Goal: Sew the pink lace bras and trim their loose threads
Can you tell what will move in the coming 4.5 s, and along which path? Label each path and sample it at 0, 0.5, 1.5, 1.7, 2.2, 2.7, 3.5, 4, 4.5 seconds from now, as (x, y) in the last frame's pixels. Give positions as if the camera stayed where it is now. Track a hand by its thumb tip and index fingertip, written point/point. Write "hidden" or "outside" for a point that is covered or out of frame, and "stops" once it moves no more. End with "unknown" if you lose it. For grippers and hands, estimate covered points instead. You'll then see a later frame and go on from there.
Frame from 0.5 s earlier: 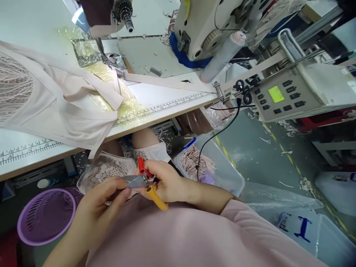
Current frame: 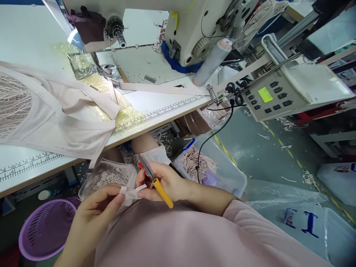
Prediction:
red and yellow scissors: (154, 181) (159, 182) (169, 180) (169, 180) (172, 181) (177, 176) (172, 170) (153, 182) (150, 186)
left hand: (125, 194)/(125, 196) (130, 191)/(129, 196) (139, 187)/(137, 197) (140, 187)/(140, 196) (142, 187)/(142, 202) (147, 183)/(142, 198) (140, 182)/(142, 193) (134, 183)/(138, 190) (133, 184)/(134, 190)
right hand: (138, 204)/(143, 186) (141, 197)/(155, 184) (172, 205)/(179, 179) (171, 202)/(179, 178) (174, 204)/(181, 179) (179, 202)/(185, 173) (165, 189)/(177, 168) (140, 197)/(152, 181) (142, 196)/(155, 187)

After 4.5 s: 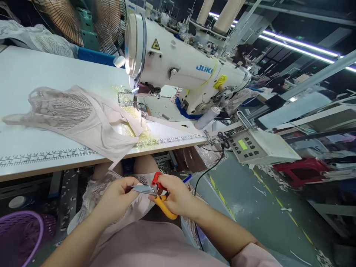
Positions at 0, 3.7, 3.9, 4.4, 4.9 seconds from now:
red and yellow scissors: (156, 193) (162, 211) (168, 210) (168, 197) (164, 192)
pink lace bra: (120, 197) (134, 173) stops
pink lace bra: (81, 120) (104, 237) (117, 223) (122, 216) (116, 218)
left hand: (144, 187)/(141, 195) (57, 240)/(52, 247) (104, 230)/(115, 211) (138, 201)/(134, 203) (131, 189)/(131, 194)
right hand: (149, 200)/(160, 195) (158, 232)/(163, 210) (158, 235)/(164, 211) (154, 207)/(164, 199) (156, 192)/(161, 190)

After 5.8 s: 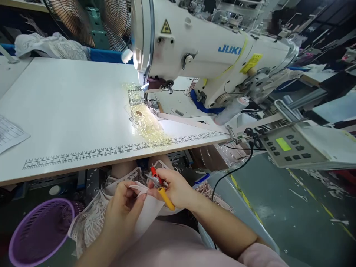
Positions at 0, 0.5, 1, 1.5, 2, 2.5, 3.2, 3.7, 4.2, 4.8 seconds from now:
red and yellow scissors: (160, 187) (158, 185) (169, 185) (176, 190) (176, 196) (178, 193) (192, 204) (189, 204) (192, 204) (194, 194)
pink lace bra: (125, 215) (126, 212) (130, 209) (141, 201) (141, 201) (142, 201) (135, 203) (130, 204) (128, 205) (132, 201)
left hand: (143, 193)/(135, 188) (135, 192)/(137, 192) (123, 194)/(122, 198) (136, 198)/(140, 183) (152, 192)/(149, 197) (151, 191)/(146, 193) (162, 191)/(159, 200) (162, 192)/(158, 199) (162, 194)/(158, 201) (151, 192)/(148, 199)
right hand: (144, 197)/(156, 188) (151, 194)/(163, 187) (153, 191)/(158, 185) (170, 193)/(170, 189) (160, 204)/(163, 194) (161, 201)/(167, 191) (184, 227)/(189, 202) (184, 228)/(197, 206) (187, 231)/(198, 206) (179, 203)/(195, 195)

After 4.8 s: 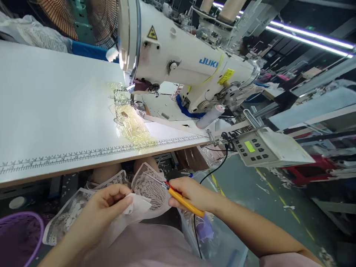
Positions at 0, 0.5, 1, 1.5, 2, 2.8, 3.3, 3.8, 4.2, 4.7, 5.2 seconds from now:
red and yellow scissors: (177, 195) (159, 194) (162, 196) (166, 184) (168, 108) (165, 107) stops
pink lace bra: (114, 208) (113, 210) (112, 210) (118, 208) (116, 203) (89, 239) outside (36, 255) (126, 198) (128, 195) (134, 200)
left hand: (135, 196)/(132, 203) (126, 193)/(124, 197) (128, 195)/(125, 200) (128, 189)/(123, 198) (105, 189)/(105, 186) (80, 199)/(81, 189) (66, 243)/(42, 222) unknown
right hand: (163, 205)/(178, 196) (153, 213)/(165, 191) (155, 217)/(166, 194) (157, 195)/(174, 184) (161, 112)/(168, 113) (92, 206)/(102, 195) outside (199, 178)/(200, 177) (184, 194)/(185, 184) (155, 189)/(160, 180) (176, 196)/(173, 191)

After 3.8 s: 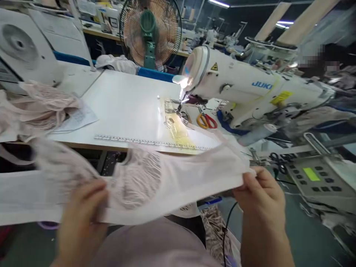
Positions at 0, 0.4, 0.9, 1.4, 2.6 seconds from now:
pink lace bra: (120, 189) (160, 186) (163, 184) (167, 190) (157, 191)
right hand: (245, 175)/(245, 178) (216, 203)/(217, 196) (186, 189)/(190, 183) (207, 202)/(203, 197) (193, 191)/(193, 190)

